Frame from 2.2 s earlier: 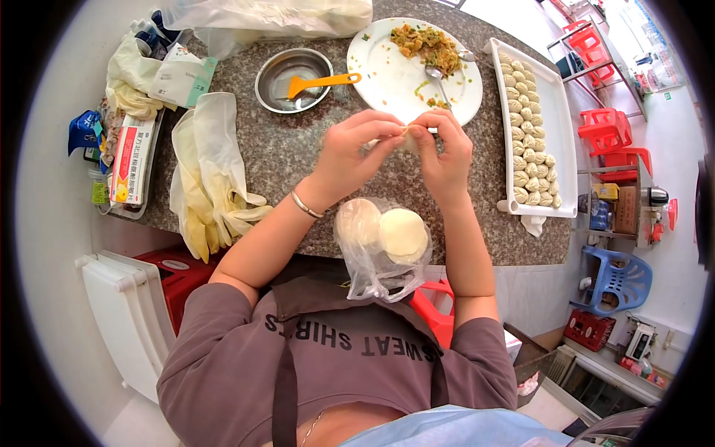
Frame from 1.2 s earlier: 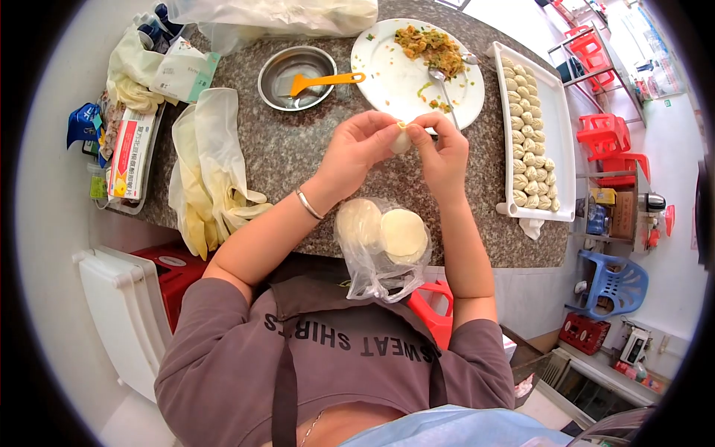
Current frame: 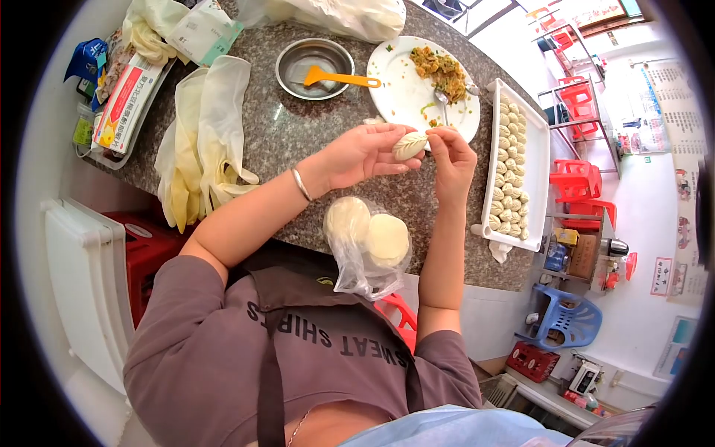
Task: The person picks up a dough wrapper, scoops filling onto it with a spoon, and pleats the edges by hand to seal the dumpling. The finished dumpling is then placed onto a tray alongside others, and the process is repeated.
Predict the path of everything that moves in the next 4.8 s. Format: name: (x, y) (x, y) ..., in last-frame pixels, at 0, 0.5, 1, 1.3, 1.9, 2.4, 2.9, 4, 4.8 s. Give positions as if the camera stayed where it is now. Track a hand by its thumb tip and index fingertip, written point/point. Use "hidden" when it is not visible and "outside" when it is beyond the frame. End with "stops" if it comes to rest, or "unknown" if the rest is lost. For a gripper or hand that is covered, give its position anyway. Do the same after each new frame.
pleated dumpling: (410, 145) (482, 169) (530, 190) hidden hidden hidden hidden hidden hidden
round dough wrapper / dumpling: (387, 237) (387, 237) (387, 237) (387, 237) (400, 220) (407, 160) (400, 164) (405, 155) (409, 149)
metal spoon: (445, 113) (445, 113) (445, 113) (445, 113) (445, 113) (445, 113) (458, 119) (449, 141) (429, 155)
left hand: (397, 129)/(415, 134) (417, 150)/(422, 143) (416, 154)/(423, 144) (413, 154)/(422, 146) (415, 207)/(427, 196) (406, 155)/(416, 152) (398, 161)/(408, 157) (397, 137)/(412, 140) (394, 124)/(417, 133)
right hand: (429, 139)/(430, 125) (470, 173)/(478, 155) (532, 179)/(529, 187) (543, 184)/(539, 182) (418, 230)/(423, 225) (450, 149)/(462, 128) (468, 148)/(466, 138) (459, 176)/(459, 164) (439, 197)/(439, 183)

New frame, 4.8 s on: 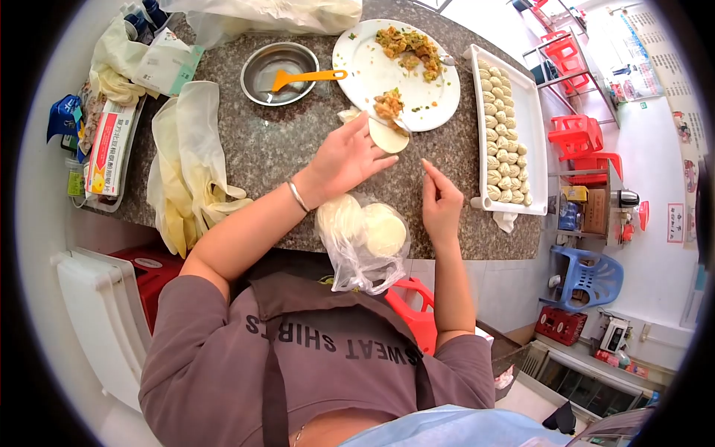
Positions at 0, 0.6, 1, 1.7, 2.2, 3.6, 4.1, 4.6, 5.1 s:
round dough wrapper / dumpling: (388, 134) (383, 131) (382, 134) (380, 134) (380, 134) (389, 136) (380, 131) (381, 118) (378, 103)
metal spoon: (409, 136) (401, 137) (417, 114) (401, 139) (403, 142) (415, 151) (414, 142) (429, 102) (430, 97)
left hand: (364, 112)/(392, 116) (358, 108)/(388, 110) (362, 110)/(386, 112) (358, 107)/(385, 112) (359, 108)/(383, 111) (366, 106)/(393, 117) (366, 102)/(391, 109) (382, 129)/(387, 101) (370, 118)/(366, 92)
right hand: (428, 177)/(426, 162) (426, 173)/(422, 158) (435, 148)/(432, 135) (424, 167)/(419, 154) (425, 172)/(420, 157) (431, 196)/(429, 176) (436, 187)/(435, 166) (443, 131)/(442, 119) (394, 111)/(393, 102)

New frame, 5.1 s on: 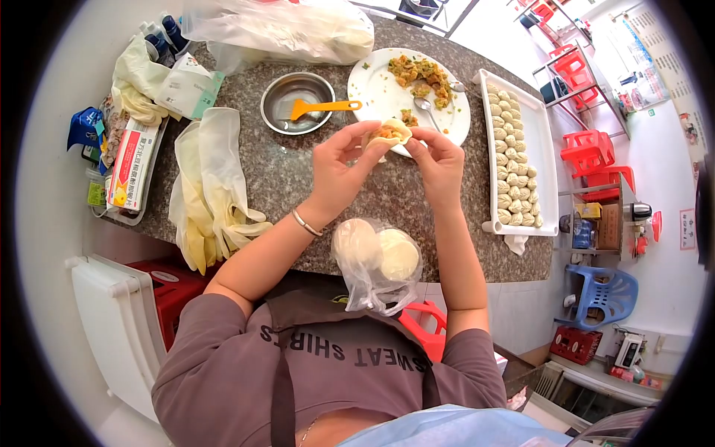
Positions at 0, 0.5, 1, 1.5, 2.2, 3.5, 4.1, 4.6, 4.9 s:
round dough wrapper / dumpling: (390, 134) (398, 145) (396, 145) (397, 151) (396, 153) (403, 161) (407, 156) (397, 158) (405, 163)
left hand: (383, 149)/(379, 124) (391, 157)/(390, 139) (389, 154)/(385, 140) (393, 160)/(390, 148) (388, 159)/(390, 147) (394, 166)/(395, 156) (394, 164)/(396, 153) stops
right hand: (406, 141)/(405, 133) (413, 146)/(412, 138) (407, 153)/(407, 142) (408, 153)/(412, 148) (406, 155)/(408, 151) (410, 156)/(412, 152) (415, 149)/(415, 147) (408, 155)/(410, 151) (412, 153)/(412, 152)

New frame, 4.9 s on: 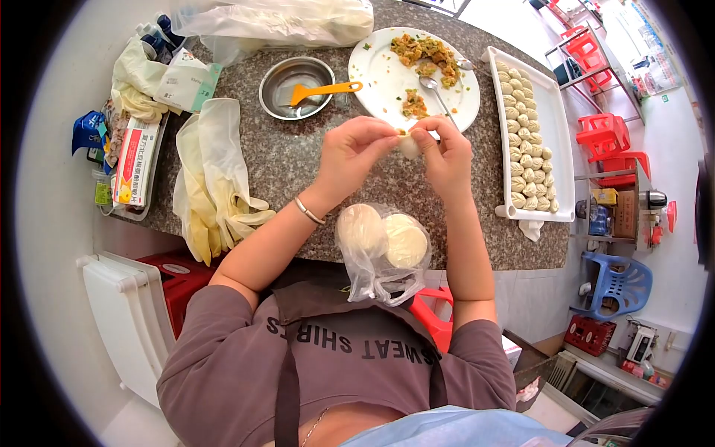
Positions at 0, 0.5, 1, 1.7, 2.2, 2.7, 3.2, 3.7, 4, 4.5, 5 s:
round dough wrapper / dumpling: (408, 144) (399, 144) (406, 151) (396, 146) (401, 141) (405, 141) (459, 130) (551, 145) (547, 144) hidden hidden
left hand: (392, 143)/(395, 135) (392, 141)/(394, 133) (396, 146)/(400, 139) (387, 135)/(395, 132) (388, 133)/(401, 125) (384, 132)/(405, 130) (398, 137)/(413, 137) (395, 139)/(411, 137) (396, 140)/(412, 139) (395, 142)/(411, 144) (393, 197)/(421, 188)
right hand: (415, 133)/(415, 132) (406, 138)/(409, 135) (410, 139)/(412, 136) (403, 134)/(405, 134) (411, 128)/(414, 129) (422, 133)/(421, 120) (450, 142)/(457, 116) (552, 134)/(549, 138) (556, 136)/(551, 139) (434, 229)/(435, 218) (402, 313)/(415, 265)

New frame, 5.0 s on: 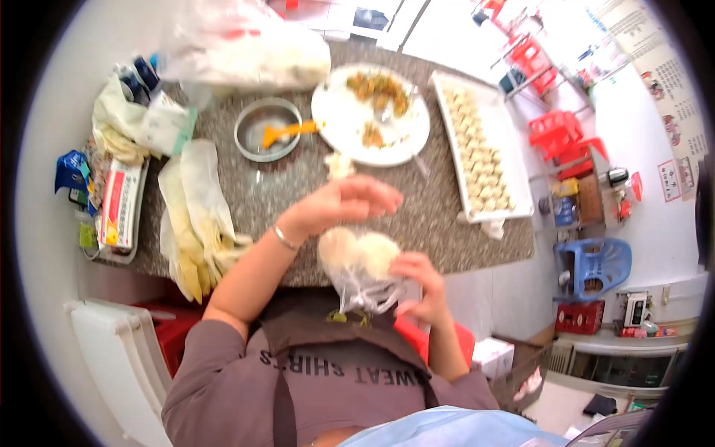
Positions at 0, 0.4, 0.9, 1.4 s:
clear plastic bag of dough wrappers: (364, 270) (387, 289) (369, 304) (357, 287)
left hand: (367, 212)/(389, 202) (341, 329)/(386, 292) (325, 276)/(333, 273) (327, 261)/(328, 251)
right hand: (391, 313)/(394, 271) (438, 269)/(435, 269) (446, 270)/(456, 256) (364, 256)/(362, 246)

